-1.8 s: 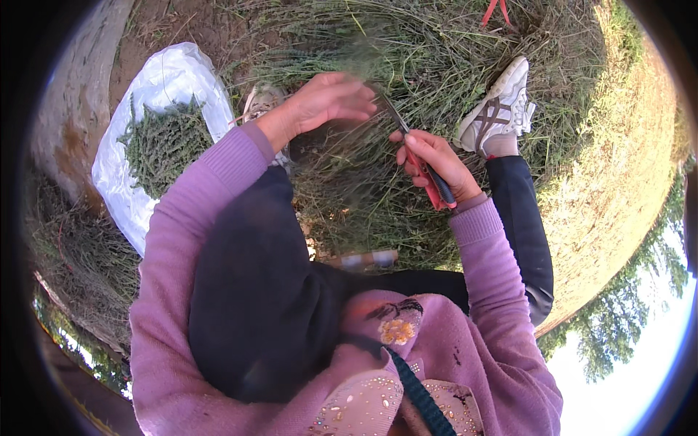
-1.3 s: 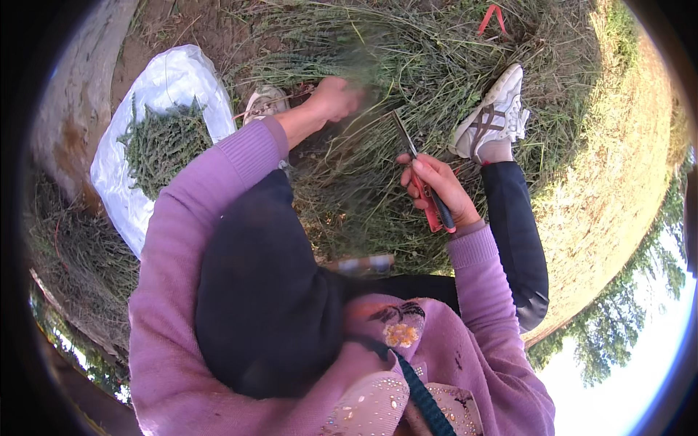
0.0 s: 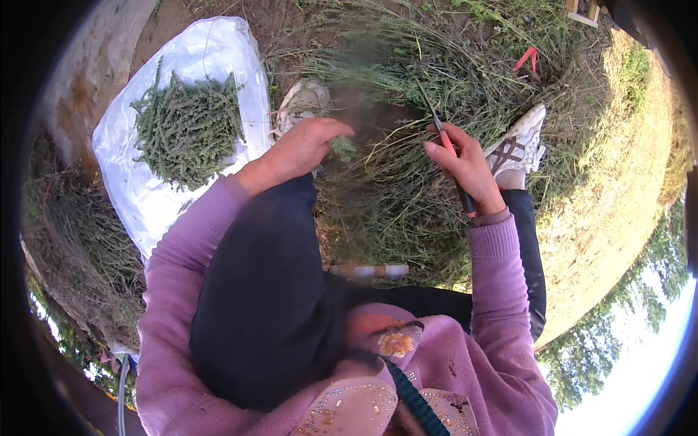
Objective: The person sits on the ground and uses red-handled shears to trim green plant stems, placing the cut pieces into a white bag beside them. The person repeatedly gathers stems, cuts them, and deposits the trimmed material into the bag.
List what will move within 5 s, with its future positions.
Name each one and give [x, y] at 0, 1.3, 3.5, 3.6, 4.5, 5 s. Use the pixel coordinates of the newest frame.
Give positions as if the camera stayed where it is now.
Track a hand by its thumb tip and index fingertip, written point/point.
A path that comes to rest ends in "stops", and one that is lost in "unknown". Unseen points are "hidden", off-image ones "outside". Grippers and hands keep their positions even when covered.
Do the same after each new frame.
red-handled shears: [445, 142] [428, 141] [435, 107] [436, 105] [412, 121] [424, 109]
left hand: [319, 140]/[348, 126] [378, 80]/[371, 80] [354, 75]/[353, 73] [356, 77]/[352, 75] [368, 52]/[361, 48] [339, 46]/[337, 47]
right hand: [427, 145]/[431, 131] [419, 134]/[405, 128] [433, 91]/[411, 88] [432, 92]/[411, 89] [406, 109]/[390, 110] [408, 97]/[402, 100]

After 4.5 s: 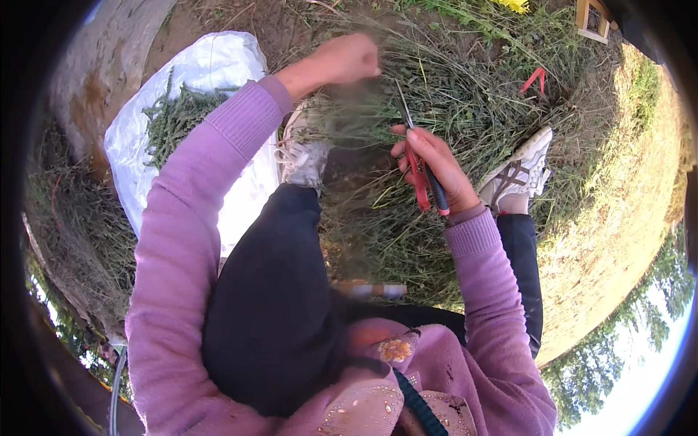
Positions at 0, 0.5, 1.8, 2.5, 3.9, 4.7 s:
red-handled shears: [416, 144] [429, 131] [420, 153] [451, 116] [443, 143] [462, 154]
left hand: [375, 72]/[368, 67] [346, 65]/[344, 65] [385, 86]/[374, 91] [378, 93]/[381, 80] [367, 101]/[370, 96] [379, 88]/[378, 83]
right hand: [409, 132]/[395, 132] [412, 120]/[408, 121] [410, 144]/[398, 139] [445, 91]/[434, 97] [437, 134]/[419, 134] [460, 144]/[444, 135]

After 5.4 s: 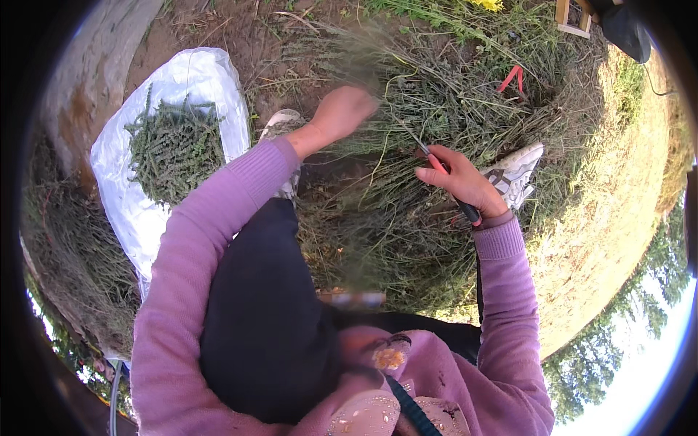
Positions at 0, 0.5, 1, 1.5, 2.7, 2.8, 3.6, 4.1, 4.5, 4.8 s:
red-handled shears: [435, 162] [436, 171] [396, 160] [413, 161] [405, 154] [405, 153] [416, 159] [403, 159] [391, 156] [396, 155]
small green sprig: hidden hidden [367, 127] [192, 67] hidden hidden hidden hidden hidden hidden
left hand: [372, 107]/[367, 104] [359, 112]/[356, 116] [370, 123]/[368, 141] [197, 74]/[202, 67] [366, 124]/[364, 126] [365, 125]/[363, 127] [321, 100]/[322, 94] [340, 99]/[340, 102] [347, 120]/[343, 123] [296, 108]/[292, 113]
right hand: [418, 168]/[419, 155] [437, 161]/[417, 162] [388, 153]/[374, 150] [407, 157]/[391, 149] [394, 138]/[384, 144] [393, 138]/[384, 144] [406, 151]/[395, 149] [397, 150]/[382, 150] [383, 139]/[369, 147] [385, 141]/[374, 145]

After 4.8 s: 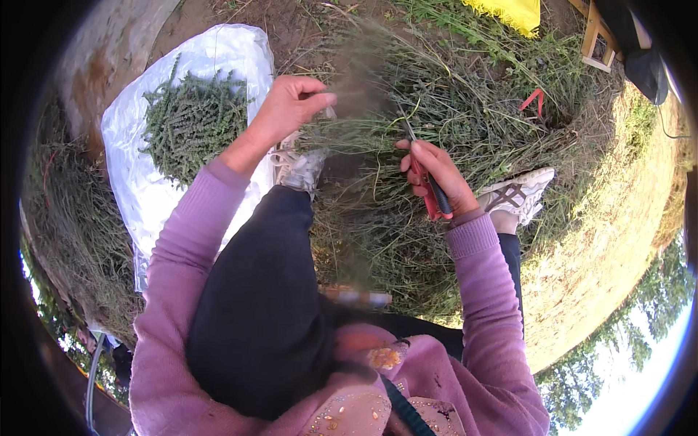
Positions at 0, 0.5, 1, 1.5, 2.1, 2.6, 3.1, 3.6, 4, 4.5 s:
red-handled shears: [420, 160] [415, 170] [410, 129] [452, 156] [416, 182] [412, 159] [450, 175] [415, 167] [413, 130] [552, 265]
left hand: [329, 101]/[324, 105] [355, 69]/[360, 63] [358, 89]/[347, 89] [374, 94]/[375, 79] [386, 95]/[376, 95] [380, 111]/[376, 124] [311, 102]/[314, 116] [364, 125]/[351, 141] [350, 110]/[335, 127] [242, 105]/[242, 91]
right hand: [412, 146]/[399, 148] [412, 163]/[395, 159] [408, 108]/[389, 111] [457, 143]/[433, 137] [414, 171]/[397, 169] [406, 139]/[390, 142] [460, 158]/[429, 148] [391, 184]/[398, 145] [404, 140]/[406, 117] [539, 273]/[559, 256]

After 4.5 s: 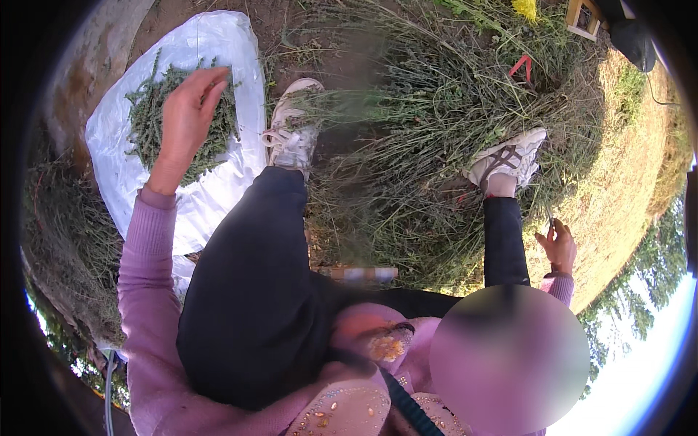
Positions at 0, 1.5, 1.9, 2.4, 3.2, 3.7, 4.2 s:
red-handled shears: [552, 228] [445, 150] [412, 173] [388, 169] [437, 109] [455, 159] [403, 150]
leafy green stem: hidden [335, 83] [351, 91] [329, 62] hidden hidden hidden
left hand: [225, 90]/[225, 76] [372, 77]/[370, 80] [359, 93]/[358, 93] [320, 68]/[325, 59] [306, 71]/[312, 70] [364, 101]/[361, 95] [378, 103]/[370, 100]
right hand: [539, 237]/[558, 219] [429, 159]/[428, 132] [416, 170]/[390, 158] [387, 170]/[366, 156] [440, 93]/[413, 83] [456, 154]/[440, 136] [402, 142]/[383, 136]

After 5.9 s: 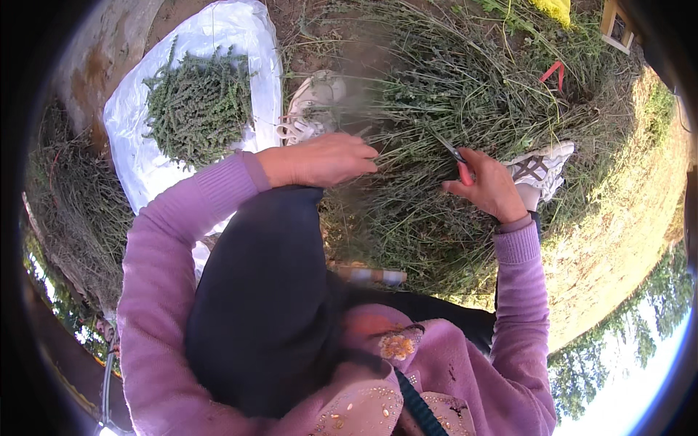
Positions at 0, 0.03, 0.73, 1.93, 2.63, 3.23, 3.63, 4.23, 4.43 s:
red-handled shears: [462, 167] [463, 169] [462, 177] [404, 165] [422, 169] [392, 124] [464, 129] [471, 116] [471, 123]
small green sprig: hidden hidden hidden hidden hidden [365, 65] [254, 25] hidden hidden
left hand: [359, 158]/[376, 146] [359, 160]/[378, 149] [327, 116]/[348, 103] [340, 112]/[343, 118] [355, 88]/[356, 85] [359, 72]/[354, 70] [257, 32]/[262, 27] [389, 90]/[388, 83] [396, 84]/[394, 81]
right hand: [448, 177]/[461, 148] [448, 181]/[461, 151] [449, 193]/[464, 157] [390, 161]/[380, 153] [411, 173]/[400, 153] [384, 112]/[369, 115] [450, 134]/[447, 127] [448, 118]/[471, 128] [453, 127]/[453, 124]

